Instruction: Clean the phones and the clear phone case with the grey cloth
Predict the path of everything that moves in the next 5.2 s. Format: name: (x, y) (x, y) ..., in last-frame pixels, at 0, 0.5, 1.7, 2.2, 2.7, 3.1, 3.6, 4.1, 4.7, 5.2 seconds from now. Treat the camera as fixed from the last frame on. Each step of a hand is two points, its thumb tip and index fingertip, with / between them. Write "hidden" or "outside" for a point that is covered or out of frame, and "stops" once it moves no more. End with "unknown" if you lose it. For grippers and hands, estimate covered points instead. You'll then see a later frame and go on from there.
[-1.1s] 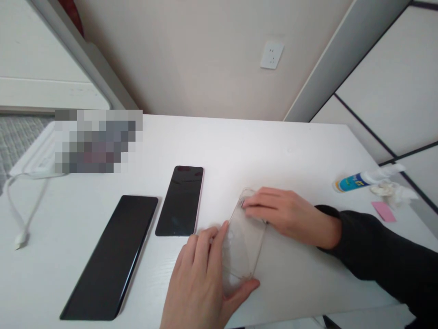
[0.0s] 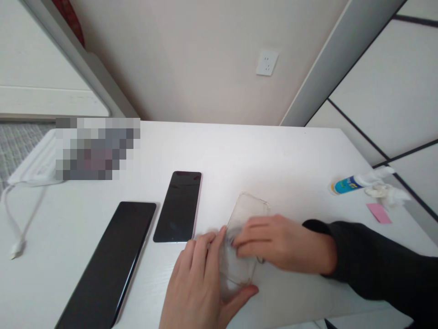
clear phone case: (244, 236) (242, 239) (242, 232) (241, 240) (242, 236) (241, 233) (243, 246) (241, 237) (218, 268) (171, 265)
grey cloth: (235, 241) (243, 207) (228, 245) (238, 210) (238, 264) (241, 249) (236, 223) (242, 198) (249, 193) (289, 208)
left hand: (251, 282)/(224, 233) (250, 280)/(222, 231) (251, 280)/(223, 233) (251, 279)/(222, 232) (252, 279)/(223, 232) (253, 278)/(223, 230) (251, 276)/(223, 231) (248, 276)/(222, 231) (204, 311)/(192, 263) unknown
right hand: (250, 242)/(243, 249) (251, 229)/(242, 229) (249, 251)/(243, 248) (251, 235)/(241, 233) (258, 255)/(257, 257) (256, 249)/(254, 250) (250, 230)/(243, 228) (252, 224)/(243, 227) (254, 198)/(244, 196) (299, 207)/(293, 194)

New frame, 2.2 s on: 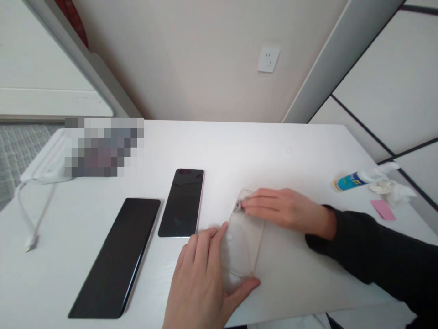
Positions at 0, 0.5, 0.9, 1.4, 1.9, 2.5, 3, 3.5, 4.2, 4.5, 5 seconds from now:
clear phone case: (244, 236) (244, 232) (243, 230) (245, 241) (244, 233) (221, 262) (175, 259) (97, 252) (111, 260) (183, 228) (206, 215)
grey cloth: (240, 207) (240, 259) (244, 245) (238, 219) (244, 195) (251, 190) (291, 205) (295, 208) stops
pink phone: (182, 202) (182, 202) (182, 202) (182, 202) (182, 202) (182, 202) (182, 202) (182, 202) (206, 194) (241, 217) (231, 246)
left hand: (253, 274)/(224, 228) (254, 274)/(226, 228) (255, 273)/(226, 226) (253, 271)/(225, 227) (250, 271)/(225, 227) (208, 303)/(196, 257) unknown
right hand: (253, 230)/(243, 229) (260, 250)/(259, 252) (258, 244)/(256, 245) (252, 226)/(246, 224) (254, 220)/(245, 224) (256, 195)/(247, 193) (301, 204)/(295, 191) (185, 199)/(205, 173) (207, 211)/(217, 167) (249, 190)/(220, 187) (241, 211)/(244, 208)

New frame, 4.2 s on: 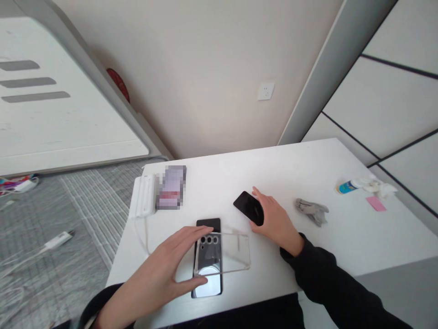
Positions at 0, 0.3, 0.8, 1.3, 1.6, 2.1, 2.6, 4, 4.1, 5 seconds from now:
clear phone case: (223, 253) (248, 233) (254, 223) (257, 222) (257, 221) (254, 223) (259, 222) (264, 223) (260, 221) (227, 226)
grey cloth: (311, 211) (311, 211) (311, 211) (311, 211) (311, 211) (311, 211) (311, 211) (237, 218) (238, 224) (307, 240)
pink phone: (250, 208) (283, 221) (280, 239) (265, 220) (260, 221) (255, 223) (259, 223) (264, 223) (260, 221) (227, 226)
left hand: (204, 270)/(212, 230) (234, 251)/(240, 215) (244, 245)/(245, 214) (247, 250)/(242, 205) (248, 250)/(243, 206) (248, 246)/(245, 211) (238, 228)/(248, 208) (242, 238)/(253, 198) (241, 238)/(253, 198) (236, 220)/(246, 191)
right hand: (254, 220)/(253, 188) (287, 205)/(262, 203) (284, 218)/(280, 215) (274, 208)/(275, 198) (268, 209)/(268, 201) (266, 216)/(264, 201) (275, 215)/(270, 215) (241, 227)/(237, 230) (252, 234)/(247, 236) (313, 243)/(300, 238)

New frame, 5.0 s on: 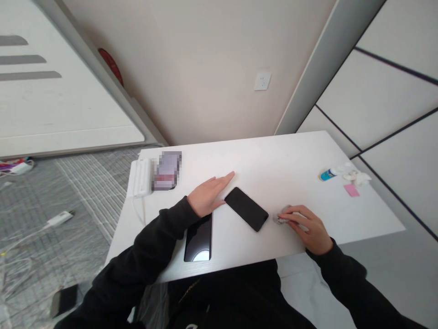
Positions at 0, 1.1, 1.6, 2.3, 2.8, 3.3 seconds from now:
grey cloth: (285, 217) (260, 214) (273, 211) (260, 196) (248, 206) (235, 236)
large white-backed phone: (198, 236) (207, 240) (259, 217) (251, 215) (251, 217) (250, 221)
left hand: (225, 201)/(234, 175) (197, 261)/(184, 226) (255, 232)/(253, 202) (247, 237)/(234, 205) (248, 238)/(232, 206) (244, 244)/(227, 217)
right hand: (289, 219)/(278, 215) (262, 217)/(258, 207) (279, 217)/(274, 211) (256, 211)/(246, 209) (257, 211)/(250, 204) (246, 229)/(238, 224)

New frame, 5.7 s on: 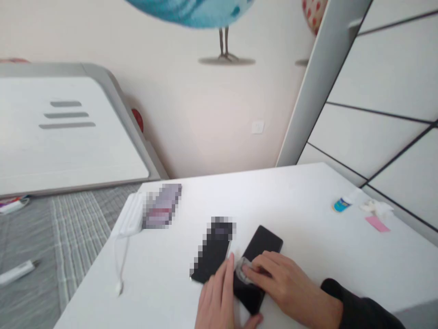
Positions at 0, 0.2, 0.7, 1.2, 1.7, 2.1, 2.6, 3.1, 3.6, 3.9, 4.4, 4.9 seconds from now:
grey cloth: (244, 270) (262, 231) (239, 276) (262, 254) (253, 268) (248, 297) (267, 223) (247, 296) (261, 236) (271, 238) (264, 235) (251, 281)
left hand: (250, 309)/(232, 263) (256, 303)/(233, 256) (256, 305)/(233, 256) (256, 310)/(234, 256) (258, 311)/(236, 257) (258, 305)/(236, 256) (256, 301)/(236, 256) (254, 298)/(237, 256) (254, 303)/(245, 269) (249, 293)/(248, 269) (250, 296)/(253, 280) (253, 299)/(253, 289)
right hand: (260, 271)/(248, 264) (266, 253)/(256, 248) (256, 269)/(246, 263) (279, 267)/(262, 258) (272, 274)/(256, 265) (269, 278)/(255, 270) (274, 246)/(262, 239) (264, 278)/(254, 273) (275, 255)/(262, 248) (289, 250)/(274, 234) (275, 257)/(261, 246) (273, 275)/(259, 262)

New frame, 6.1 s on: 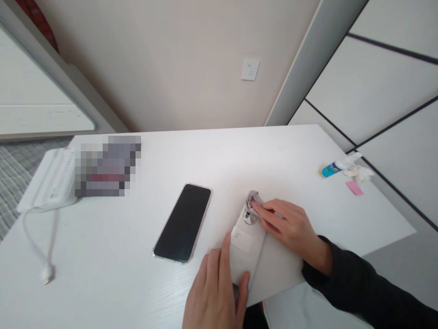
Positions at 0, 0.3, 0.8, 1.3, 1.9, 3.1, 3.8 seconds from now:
grey cloth: (253, 204) (253, 213) (232, 260) (254, 196) (251, 227) (248, 247) (267, 237)
left hand: (247, 270)/(230, 237) (249, 272)/(227, 240) (249, 275)/(221, 237) (249, 273)/(220, 237) (253, 275)/(223, 237) (256, 280)/(222, 236) (245, 278)/(228, 239)
right hand: (261, 217)/(251, 208) (261, 230)/(250, 223) (250, 250)/(240, 244) (255, 224)/(248, 217) (270, 235)/(255, 229) (262, 290)/(239, 246) (269, 280)/(252, 244)

